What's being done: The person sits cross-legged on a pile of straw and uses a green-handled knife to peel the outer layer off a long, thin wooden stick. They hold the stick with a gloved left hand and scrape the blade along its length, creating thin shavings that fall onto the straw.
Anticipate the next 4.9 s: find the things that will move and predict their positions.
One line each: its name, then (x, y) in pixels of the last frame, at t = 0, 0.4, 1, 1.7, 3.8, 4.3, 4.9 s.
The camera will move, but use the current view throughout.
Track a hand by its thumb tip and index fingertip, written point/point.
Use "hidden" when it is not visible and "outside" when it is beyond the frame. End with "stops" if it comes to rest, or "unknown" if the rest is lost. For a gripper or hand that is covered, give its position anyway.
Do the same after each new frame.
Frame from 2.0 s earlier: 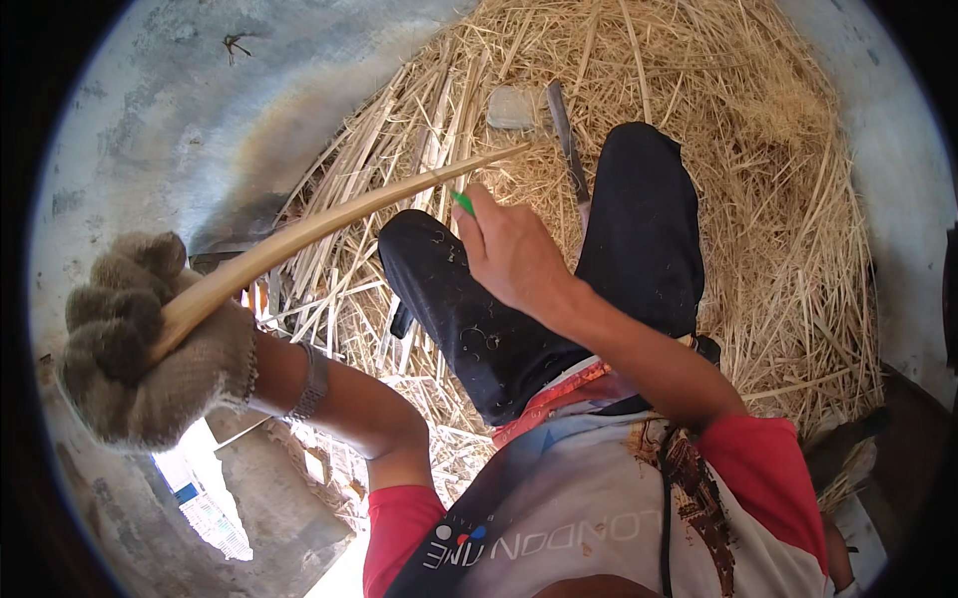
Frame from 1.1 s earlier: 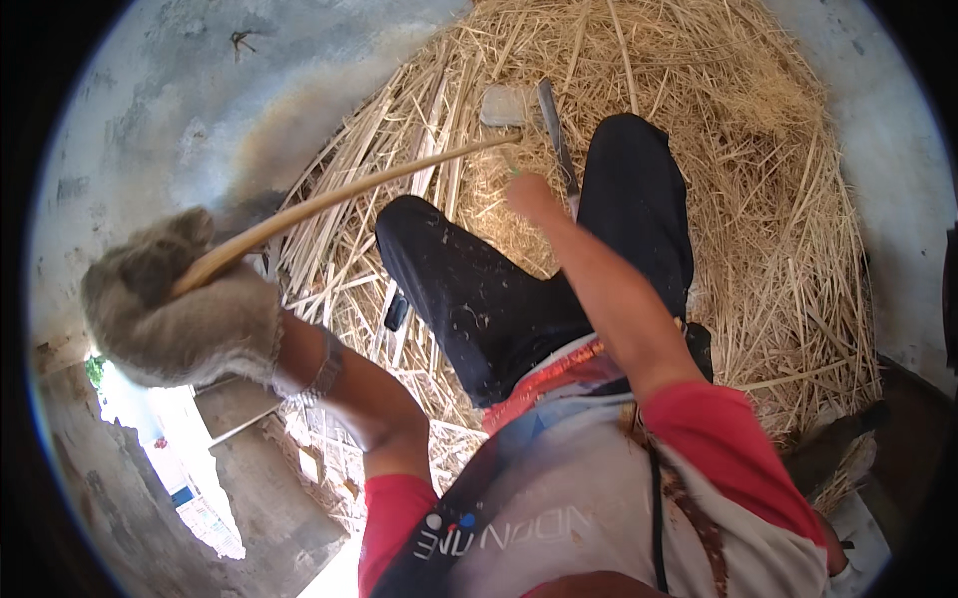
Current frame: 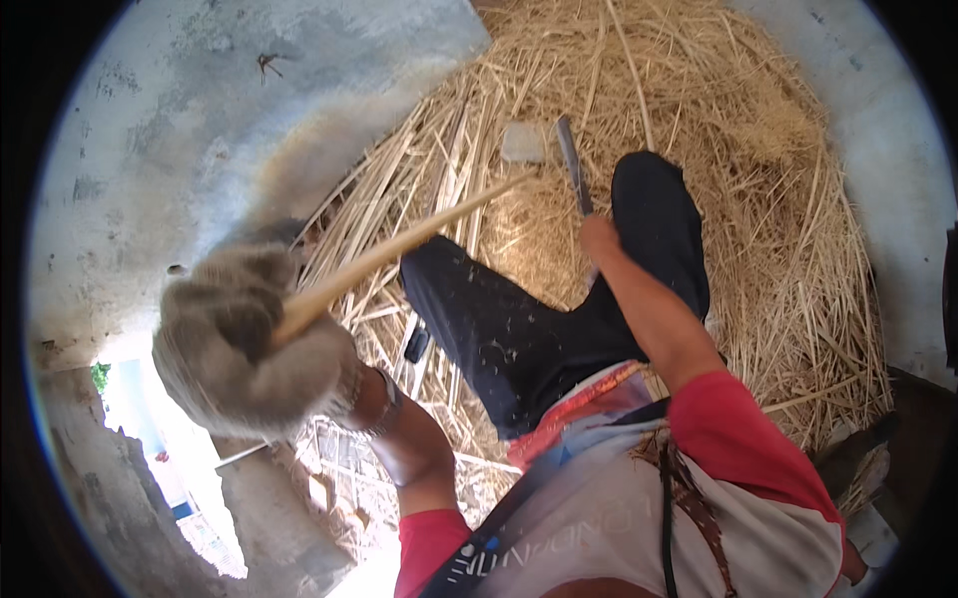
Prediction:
long thin wooden stick: (401, 242) (345, 273) (355, 246) (369, 240) (352, 181) (353, 185) (364, 172)
green-handled utility knife: (585, 218) (499, 236) (481, 205) (549, 273) (525, 291) stops
long steel machete: (576, 176) (576, 176) (576, 176) (576, 176) (525, 242) (520, 245) (509, 217)
left hand: (184, 310)/(231, 319) (145, 355)/(173, 326) (136, 262)/(179, 255) (144, 183)/(187, 187) (121, 101)/(166, 108) (119, 107)/(150, 107) unknown
right hand: (536, 198)/(539, 193) (495, 245)/(509, 251) (493, 219)/(498, 211) (526, 251)/(536, 252) (549, 290)/(564, 279) (544, 292)/(558, 278) (532, 278)/(543, 283)

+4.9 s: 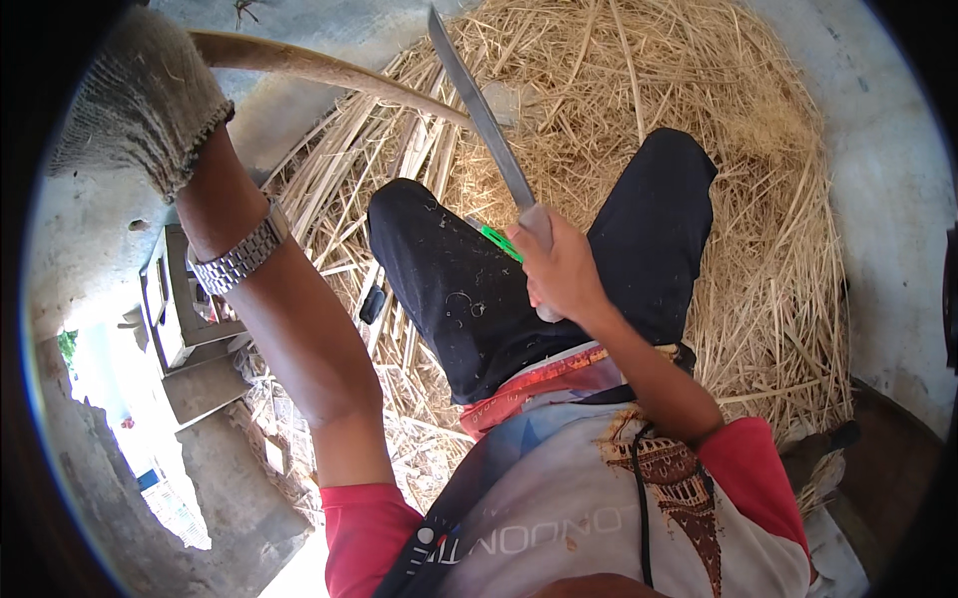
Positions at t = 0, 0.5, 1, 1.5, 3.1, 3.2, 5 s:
long thin wooden stick: (344, 77) (355, 72) (325, 91) (319, 81) (351, 68) (326, 84) hidden
long steel machete: (501, 155) (511, 172) (504, 181) (497, 185) (522, 182) (510, 171) (536, 126)
right hand: (514, 228)/(524, 235) (527, 241)/(540, 239) (516, 258)/(536, 247) (517, 262)/(537, 252) (529, 227)/(544, 228) (529, 218)/(542, 228) (531, 154)/(543, 158)

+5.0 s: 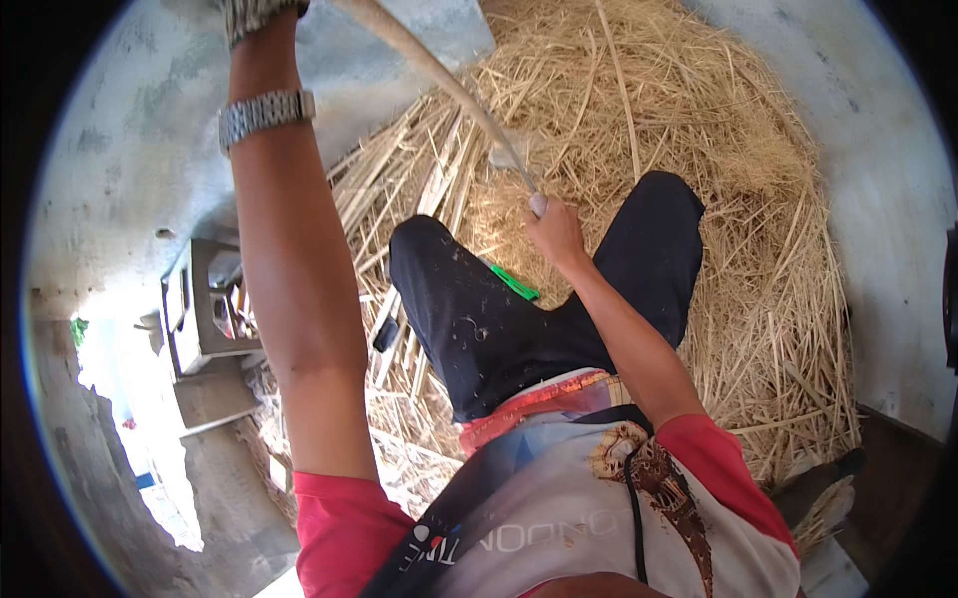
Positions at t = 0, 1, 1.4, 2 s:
long thin wooden stick: hidden (378, 83) (378, 77) (354, 79)
long steel machete: (527, 179) (491, 128) (510, 163) (501, 180)
right hand: (526, 204)/(537, 208) (502, 204)/(510, 189) (519, 208)/(529, 206) (507, 226)/(510, 224)

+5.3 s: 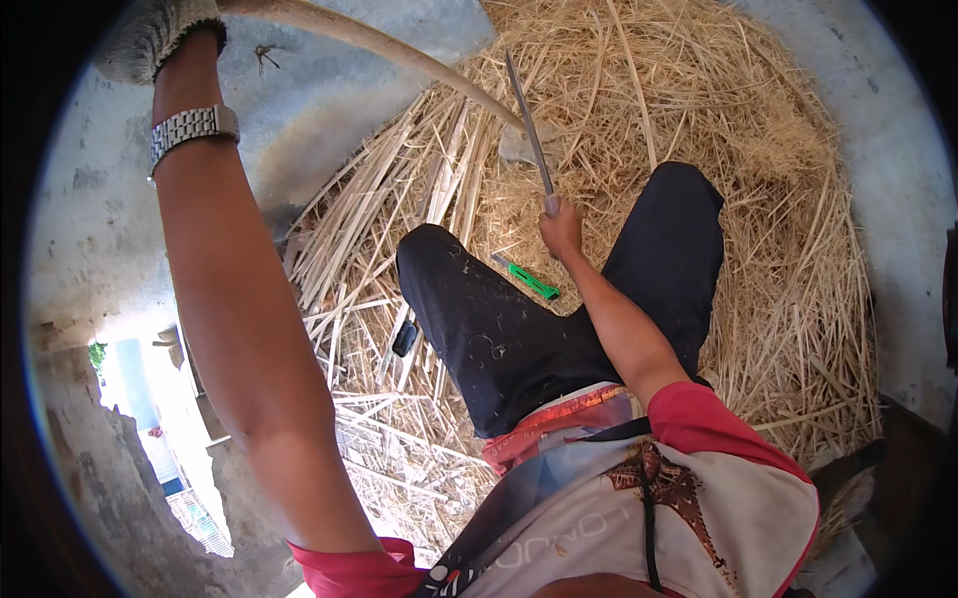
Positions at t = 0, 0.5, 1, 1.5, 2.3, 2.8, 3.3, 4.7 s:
long thin wooden stick: hidden hidden (354, 70) (309, 112) (336, 260) (364, 374) (391, 379) (375, 366)
green-handled utility knife: (528, 278) (528, 278) (528, 278) (525, 276) (551, 210) (441, 446) (419, 505) (490, 339)
long steel machete: (539, 157) (543, 156) (563, 183) (564, 218) stops
right hand: (546, 213)/(551, 209) (554, 208)/(559, 206) (587, 228)/(602, 225) (551, 288)/(552, 286) (590, 230)/(577, 229) (508, 396)/(508, 363) (484, 455)/(471, 419) (524, 334)/(536, 324)

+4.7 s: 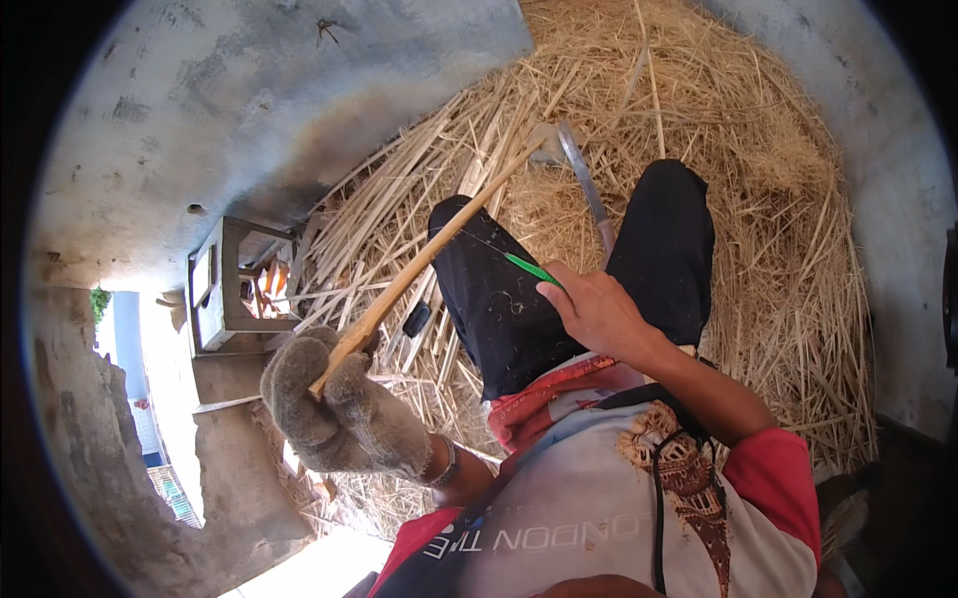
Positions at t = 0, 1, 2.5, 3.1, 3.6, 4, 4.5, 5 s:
long thin wooden stick: (431, 250) (419, 293) (418, 294) (422, 286) (420, 290) (409, 294) (410, 296) (416, 304)
green-handled utility knife: (525, 268) (505, 272) (467, 326) (549, 229) (525, 238) (511, 241) (483, 273) (506, 252)
left hand: (323, 365)/(296, 339) (348, 420)/(300, 382) (327, 408)/(290, 382) (306, 401)/(296, 370) (307, 406)/(303, 372) (293, 400)/(292, 382) (304, 397)/(302, 385) (311, 406)/(302, 386)
right hand: (548, 289)/(558, 285) (523, 299)/(538, 292) (504, 333)/(515, 324) (547, 250)/(563, 253) (529, 256)/(546, 260) (519, 259)/(538, 269) (499, 295)/(515, 294) (512, 274)/(524, 268)

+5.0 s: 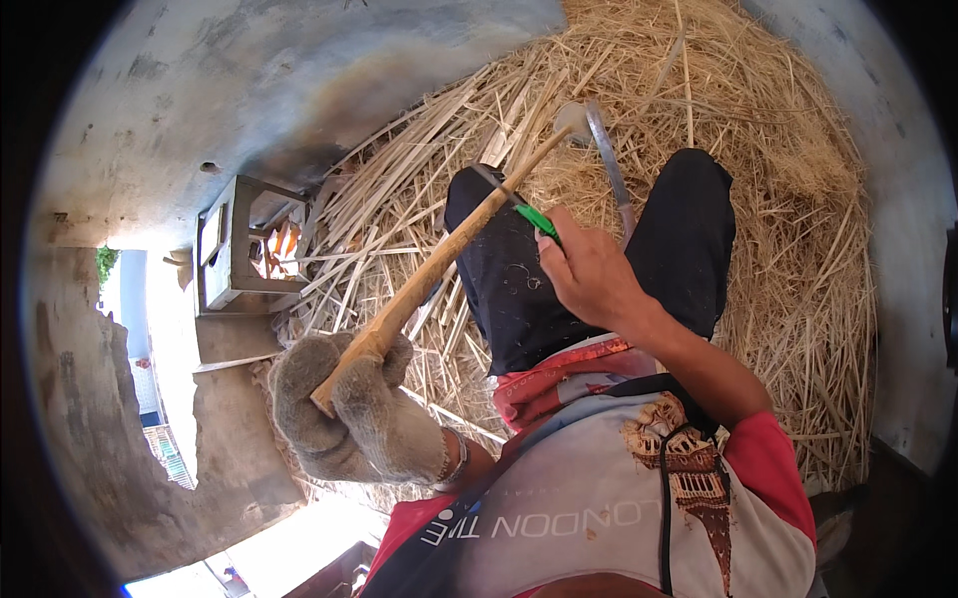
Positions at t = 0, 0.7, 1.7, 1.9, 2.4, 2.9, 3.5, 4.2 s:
long thin wooden stick: (442, 259) (423, 264) (430, 244) (427, 240) (427, 243) (433, 246) (447, 225) (443, 247)
green-handled utility knife: (534, 218) (493, 253) (514, 223) (531, 203) (506, 213) (562, 171) (589, 158) (513, 222)
left hand: (316, 361)/(308, 339) (333, 347)/(298, 342) (309, 347)/(281, 336) (307, 343)/(279, 330) (298, 341)/(270, 328) (288, 338)/(310, 321) (292, 339)/(305, 328) (340, 366)/(293, 352)
right hand: (538, 243)/(550, 238) (504, 276)/(515, 268) (517, 239)/(534, 239) (534, 214)/(549, 216) (512, 229)/(526, 226) (570, 173)/(580, 175) (596, 171)/(607, 175) (518, 241)/(533, 236)

